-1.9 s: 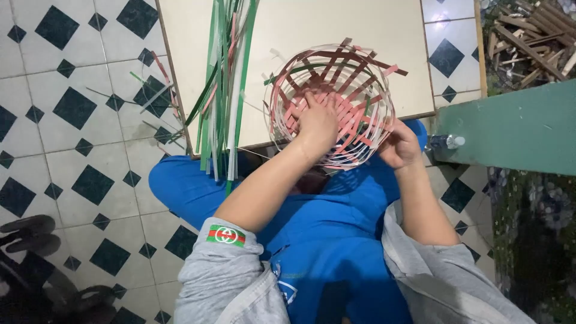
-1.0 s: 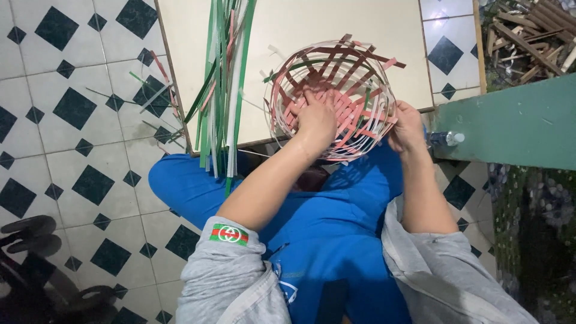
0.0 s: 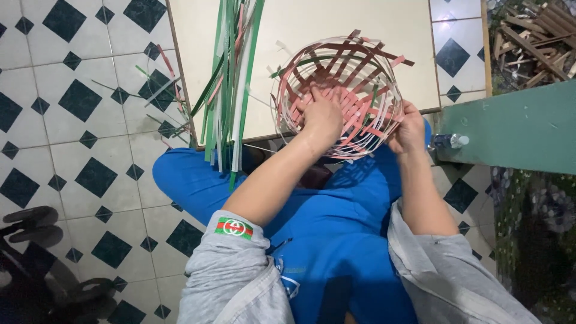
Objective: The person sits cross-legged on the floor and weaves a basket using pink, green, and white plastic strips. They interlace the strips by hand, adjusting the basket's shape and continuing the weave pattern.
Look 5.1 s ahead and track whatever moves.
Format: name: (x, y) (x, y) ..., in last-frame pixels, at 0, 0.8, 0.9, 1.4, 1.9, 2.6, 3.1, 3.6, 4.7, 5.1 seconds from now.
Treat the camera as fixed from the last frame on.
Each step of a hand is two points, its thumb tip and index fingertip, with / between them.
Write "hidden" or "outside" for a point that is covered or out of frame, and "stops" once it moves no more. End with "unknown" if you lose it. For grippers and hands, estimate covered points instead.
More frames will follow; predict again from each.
pink and white woven plastic basket: (338, 99) (340, 100) (339, 100) (337, 101) (337, 102) (331, 95) (336, 100) (337, 87) (338, 78) (340, 79)
left hand: (329, 111)/(338, 93) (329, 113)/(338, 95) (328, 114)/(337, 95) (330, 117)/(339, 97) (330, 113)/(339, 96) (330, 113)/(337, 93) (334, 102)/(321, 102) (330, 114)/(337, 96) (340, 129)/(341, 104) (336, 131)/(328, 105)
right hand: (391, 107)/(399, 103) (373, 112)/(385, 105) (373, 114)/(385, 105) (368, 115)/(373, 109) (377, 115)/(383, 111) (384, 101)/(383, 100) (380, 126)/(398, 84) (364, 29)/(357, 10) (373, 7)/outside (323, 46)/(328, 51)

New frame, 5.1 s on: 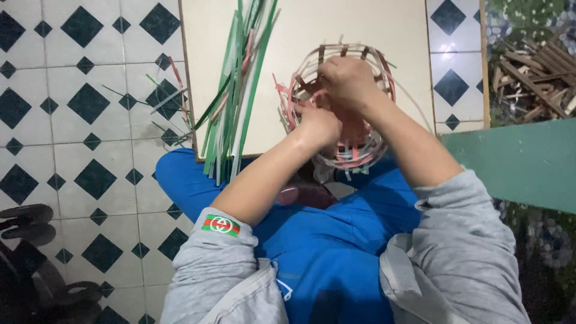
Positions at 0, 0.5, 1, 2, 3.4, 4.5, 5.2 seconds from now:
pink and white woven plastic basket: (340, 106) (337, 113) (335, 113) (334, 113) (337, 114) (335, 112) (329, 110)
left hand: (333, 155)/(328, 130) (328, 152)/(323, 142) (330, 162)/(326, 137) (328, 155)/(327, 138) (332, 161)/(340, 127) (334, 139)/(328, 141) (326, 155)/(321, 136)
right hand: (326, 74)/(330, 79) (311, 79)/(308, 79) (321, 70)/(319, 79) (335, 107)/(345, 73) (329, 114)/(345, 68) (326, 109)/(342, 76) (328, 89)/(343, 78)

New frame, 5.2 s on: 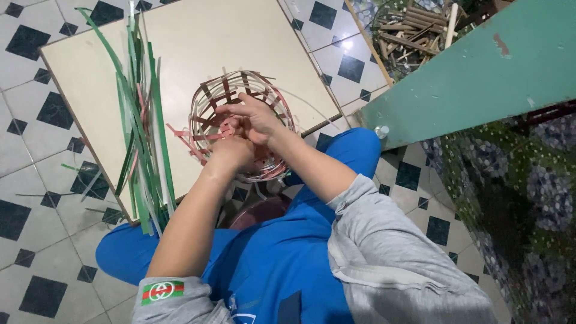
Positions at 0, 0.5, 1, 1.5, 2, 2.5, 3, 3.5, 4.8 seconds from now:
pink and white woven plastic basket: (241, 126) (243, 125) (242, 124) (245, 124) (239, 134) (231, 138) (236, 152) (230, 133) (236, 137)
left hand: (257, 166)/(247, 152) (255, 154)/(245, 151) (258, 172)/(247, 160) (266, 188)/(257, 179) (213, 134)/(220, 133) (234, 151)/(232, 153) (218, 159)/(232, 136) (190, 149)/(162, 132) (200, 105)/(179, 74)
right hand: (228, 109)/(242, 95) (219, 118)/(224, 94) (232, 120)/(226, 109) (236, 109)/(235, 107) (256, 138)/(258, 138) (247, 169)/(252, 161) (229, 144)/(238, 146) (237, 140)/(221, 136) (256, 153)/(250, 145)

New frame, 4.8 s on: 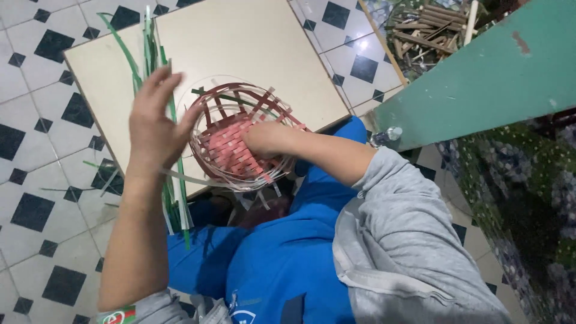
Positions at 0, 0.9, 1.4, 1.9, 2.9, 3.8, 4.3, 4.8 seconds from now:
left hand: (203, 104)/(182, 74) (197, 123)/(168, 101) (187, 115)/(172, 97) (173, 115)/(168, 101) (177, 134)/(172, 120) (166, 129)/(153, 105) (173, 139)/(162, 129) (181, 153)/(168, 152)
right hand: (261, 152)/(255, 144) (269, 156)/(232, 129) (250, 146)/(240, 136) (246, 148)/(245, 134) (245, 147)/(237, 129) (248, 145)/(240, 128) (264, 158)/(244, 135) (294, 126)/(291, 118)

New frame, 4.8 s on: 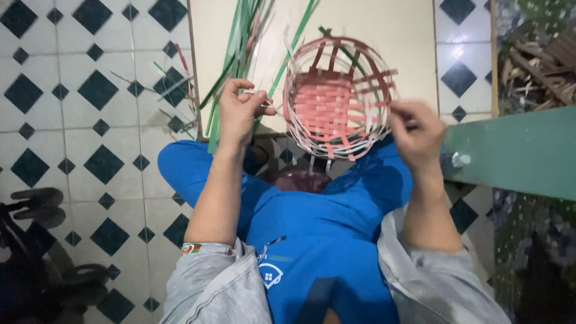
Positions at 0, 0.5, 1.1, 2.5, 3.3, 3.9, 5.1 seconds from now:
pink and white woven plastic basket: (338, 97) (343, 88) (361, 74) (334, 84) (333, 80) (334, 79) (329, 81)
left hand: (264, 93)/(252, 86) (260, 90)/(246, 84) (311, 125)/(313, 120) (357, 94)/(350, 78) (326, 106)/(357, 84) (321, 107)/(355, 85) (358, 98)/(350, 76)
right hand: (388, 112)/(391, 102) (325, 142)/(318, 136) (378, 123)/(375, 126) (390, 68)/(386, 63) (384, 47)/(383, 53) (390, 38)/(390, 48) (380, 67)/(384, 63)

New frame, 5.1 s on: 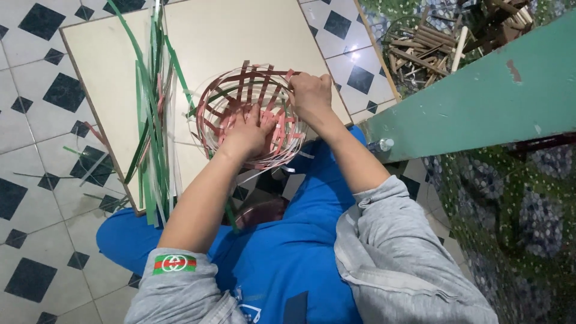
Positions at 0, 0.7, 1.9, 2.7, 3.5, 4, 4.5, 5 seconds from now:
left hand: (280, 126)/(267, 109) (264, 151)/(272, 122) (265, 146)/(275, 122) (247, 144)/(276, 116) (246, 142)/(274, 116) (247, 142)/(274, 115) (248, 141)/(276, 116) (250, 154)/(275, 117)
right hand: (289, 94)/(291, 90) (290, 100)/(289, 94) (293, 103)/(290, 95) (295, 65)/(294, 65) (276, 73)/(278, 78) (275, 74)/(277, 80) (280, 67)/(286, 71) (251, 60)/(258, 63)

